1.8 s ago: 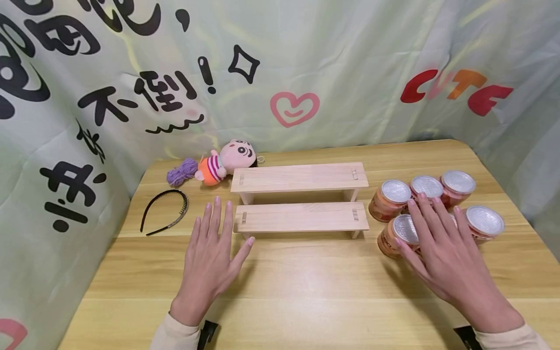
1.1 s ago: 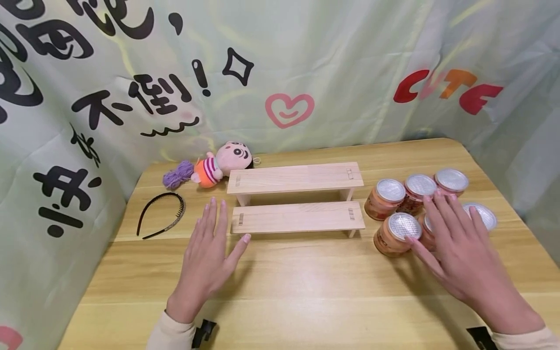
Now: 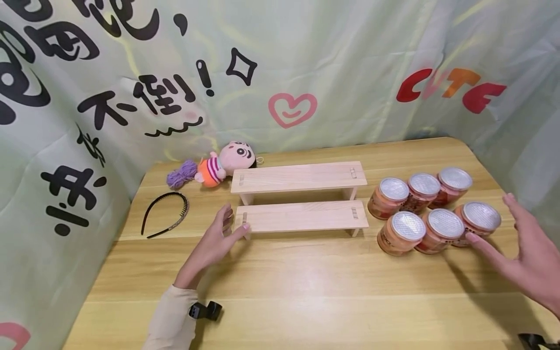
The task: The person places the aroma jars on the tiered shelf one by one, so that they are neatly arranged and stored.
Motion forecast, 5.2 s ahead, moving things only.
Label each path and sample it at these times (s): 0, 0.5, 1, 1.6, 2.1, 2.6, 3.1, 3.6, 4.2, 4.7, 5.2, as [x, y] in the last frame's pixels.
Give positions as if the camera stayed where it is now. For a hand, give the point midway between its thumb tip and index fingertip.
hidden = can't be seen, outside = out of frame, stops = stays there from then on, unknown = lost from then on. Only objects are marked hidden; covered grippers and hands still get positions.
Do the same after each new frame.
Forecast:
orange aroma jar with silver lid: [475, 223] [475, 222] [478, 222] [507, 210] [485, 166] [367, 158] [289, 163] [259, 163] stops
right hand: [497, 215] [468, 230] [471, 228] [501, 213] [476, 176] [368, 164] [288, 168] [259, 166] [260, 165] [291, 166] [360, 173]

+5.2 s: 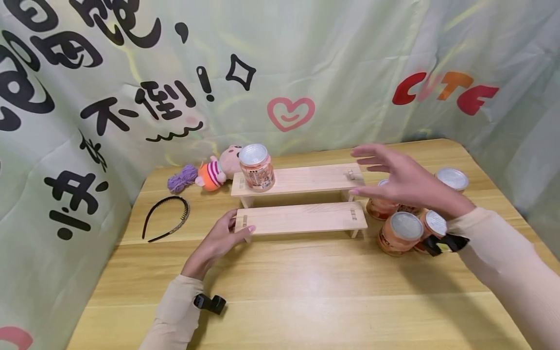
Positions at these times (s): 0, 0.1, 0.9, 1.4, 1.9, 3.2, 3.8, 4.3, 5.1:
orange aroma jar with silver lid: [432, 229] [432, 229] [432, 229] [438, 232] [439, 230] [434, 179] [363, 161] [320, 161] [292, 162]
right hand: [357, 173] [377, 176] [445, 222] [436, 235] [437, 234] [435, 183] [363, 167] [319, 165] [292, 166]

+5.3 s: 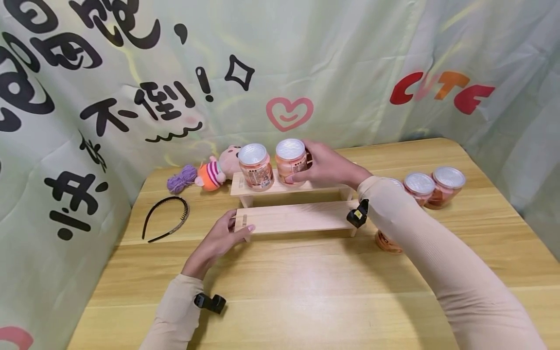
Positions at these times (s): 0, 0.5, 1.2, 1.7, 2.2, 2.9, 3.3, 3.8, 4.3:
orange aroma jar with silver lid: [388, 241] [388, 241] [388, 241] [388, 241] [388, 241] [399, 232] [398, 232] [404, 226] [404, 207]
right hand: [290, 165] [308, 161] [367, 173] [405, 201] [410, 226] [401, 234] [401, 235] [405, 227] [404, 213]

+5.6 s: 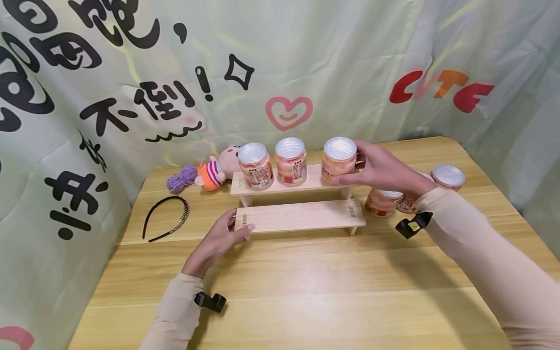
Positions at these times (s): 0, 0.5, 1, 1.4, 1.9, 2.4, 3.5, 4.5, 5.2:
orange aroma jar with silver lid: [447, 180] [447, 180] [447, 180] [447, 180] [447, 180] [447, 180] [444, 184] [448, 193] [450, 209]
right hand: [340, 166] [334, 162] [334, 161] [351, 159] [397, 156] [443, 164] [445, 187] [450, 195] [456, 212]

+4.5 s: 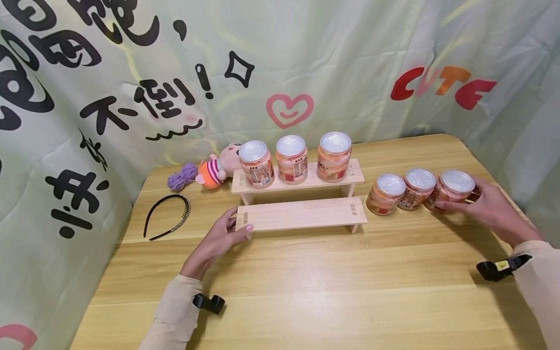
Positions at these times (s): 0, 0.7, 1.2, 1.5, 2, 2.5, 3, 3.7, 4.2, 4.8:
orange aroma jar with silver lid: [451, 191] [453, 206] [444, 212] [423, 214] [367, 214] [324, 211] [295, 208] [269, 206] [264, 206] [264, 207]
right hand: [451, 192] [457, 209] [451, 217] [427, 219] [369, 220] [325, 214] [297, 212] [272, 210] stops

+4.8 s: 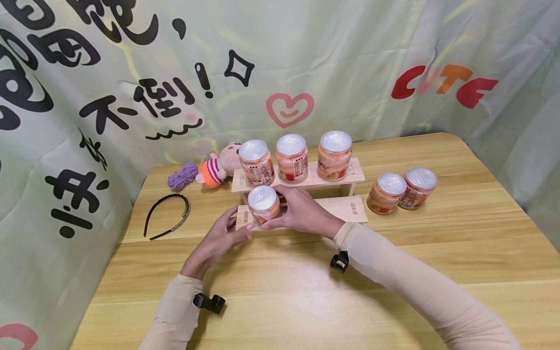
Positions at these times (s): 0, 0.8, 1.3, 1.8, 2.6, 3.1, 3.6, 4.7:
right hand: [269, 210] [299, 213] [331, 216] [380, 206] [437, 191] [433, 191] [419, 190] [424, 196]

